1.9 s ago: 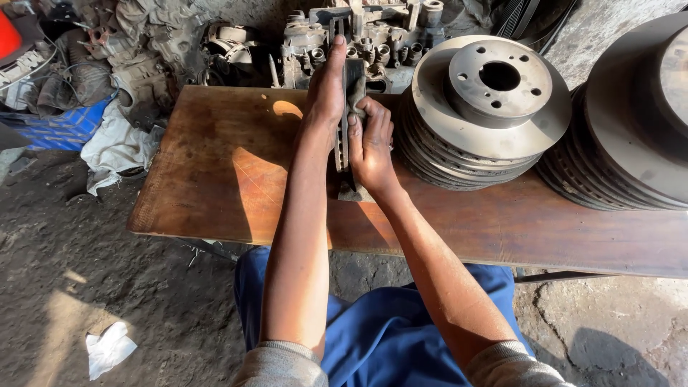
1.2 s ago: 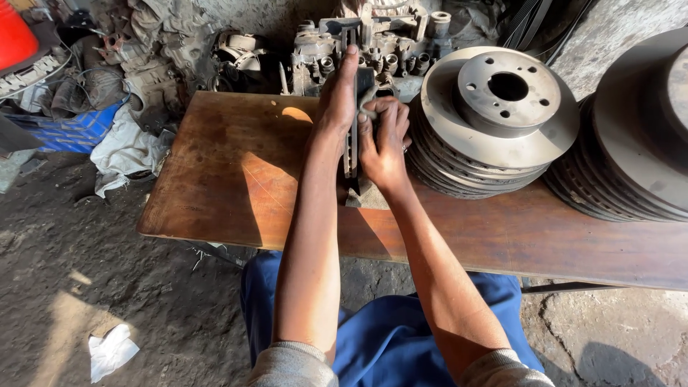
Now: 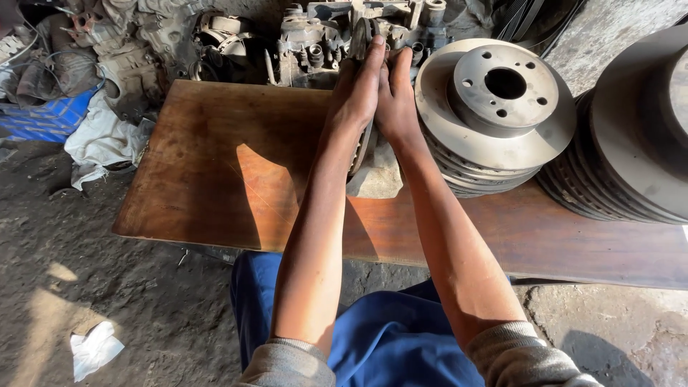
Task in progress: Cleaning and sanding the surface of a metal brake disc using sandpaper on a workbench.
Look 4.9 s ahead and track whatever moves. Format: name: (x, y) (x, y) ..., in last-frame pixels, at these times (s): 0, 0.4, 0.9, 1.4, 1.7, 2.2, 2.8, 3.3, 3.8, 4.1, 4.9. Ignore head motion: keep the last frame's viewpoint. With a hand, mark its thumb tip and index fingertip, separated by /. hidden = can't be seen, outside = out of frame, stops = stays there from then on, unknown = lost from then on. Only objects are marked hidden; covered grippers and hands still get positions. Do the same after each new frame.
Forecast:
vented metal brake disc: (364, 99) (358, 96) (343, 94) (354, 91) (367, 91) (345, 88) (353, 83) (350, 88) (347, 91) (349, 92) (338, 104)
worn grey sandpaper sheet: (380, 156) (373, 156) (356, 146) (361, 145) (371, 152) (370, 151) (363, 137) (373, 147) (375, 138) (371, 151) (368, 153)
left hand: (377, 40)/(372, 60) (363, 34)/(387, 59) (339, 25)/(359, 80) (358, 78)/(361, 91) (371, 71)/(371, 90) (342, 51)/(366, 75) (348, 50)/(359, 43) (347, 45)/(365, 55) (345, 57)/(357, 61) (348, 51)/(363, 85) (340, 34)/(367, 59)
right hand: (383, 61)/(387, 68) (371, 71)/(373, 75) (356, 123)/(357, 115) (363, 107)/(363, 98) (376, 97)/(375, 86) (357, 72)/(357, 74) (364, 117)/(365, 115) (361, 54)/(360, 51) (358, 42)/(364, 51) (368, 78)/(369, 72) (351, 64)/(357, 70)

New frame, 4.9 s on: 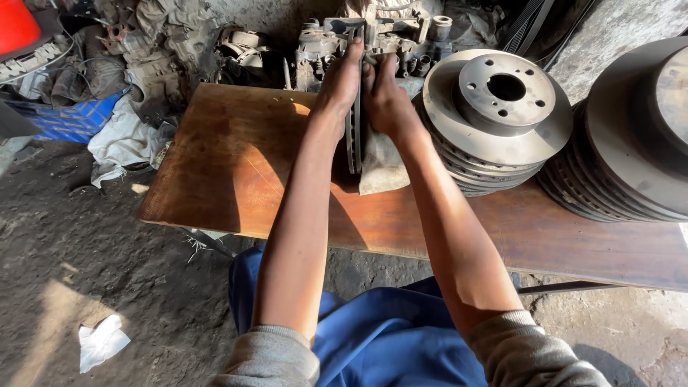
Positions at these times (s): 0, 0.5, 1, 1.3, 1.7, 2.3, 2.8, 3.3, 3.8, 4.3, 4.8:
vented metal brake disc: (354, 101) (356, 92) (336, 91) (344, 90) (349, 88) (349, 89) (351, 90) (357, 88) (368, 90) stops
worn grey sandpaper sheet: (380, 148) (381, 146) (360, 128) (366, 123) (376, 127) (372, 131) (373, 142) (377, 142) (384, 138) (383, 137) (381, 114)
left hand: (359, 38)/(381, 63) (348, 35)/(367, 52) (313, 35)/(320, 39) (322, 38)/(330, 34) (332, 33)/(338, 27) (337, 30)/(343, 35) (343, 31)/(357, 38) (353, 30)/(373, 45) (369, 33)/(376, 43) (365, 30)/(372, 42) (358, 27)/(358, 37)
right hand: (367, 66)/(372, 73) (362, 56)/(369, 60) (349, 82)/(349, 73) (362, 100)/(366, 89) (368, 117)/(377, 95) (362, 76)/(364, 91) (365, 54)/(374, 75) (372, 47)/(383, 61) (385, 43)/(394, 58) (384, 61)/(386, 64) (378, 107)/(383, 89)

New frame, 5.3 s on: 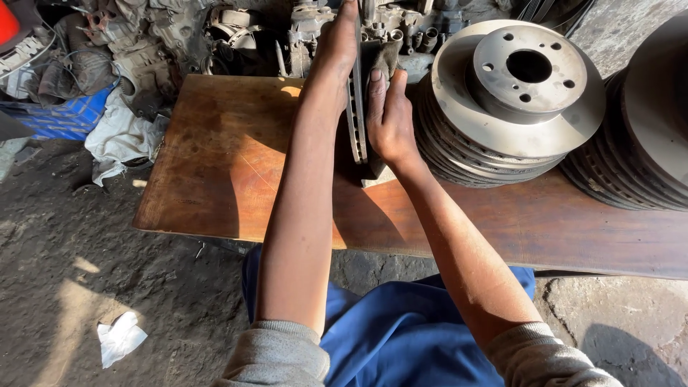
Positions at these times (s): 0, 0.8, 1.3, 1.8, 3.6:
worn grey sandpaper sheet: (383, 108) (387, 109) (387, 114) (386, 130) (381, 137)
left hand: outside/(349, 17) (365, 2)/(368, 8) outside/(374, 6) (377, 12)/(381, 17) (383, 45)/(369, 44)
right hand: (379, 78)/(381, 89) (385, 80)/(381, 84) (383, 106)/(388, 93) (386, 47)/(380, 69) (389, 50)/(380, 62)

